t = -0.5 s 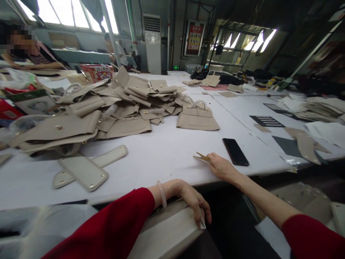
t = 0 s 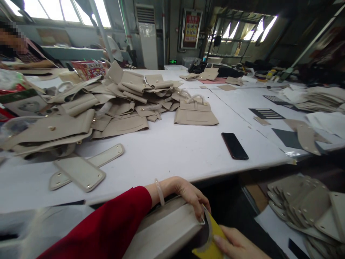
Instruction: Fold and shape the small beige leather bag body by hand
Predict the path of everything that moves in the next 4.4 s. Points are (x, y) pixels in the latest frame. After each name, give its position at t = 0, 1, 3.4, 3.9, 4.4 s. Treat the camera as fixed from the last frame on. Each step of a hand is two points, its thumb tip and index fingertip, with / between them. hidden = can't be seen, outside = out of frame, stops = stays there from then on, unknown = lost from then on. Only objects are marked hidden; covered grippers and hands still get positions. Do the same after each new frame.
beige leather bag body: (167, 230) (165, 230) (171, 235) (165, 241) (166, 241)
yellow scraper tool: (214, 242) (206, 238) hidden hidden hidden
left hand: (199, 225)/(209, 220) (202, 222)/(212, 213) (191, 198)/(186, 215) (190, 200)/(190, 201) (194, 209)/(187, 199)
right hand: (211, 233)/(205, 244) (204, 227)/(197, 238) unknown

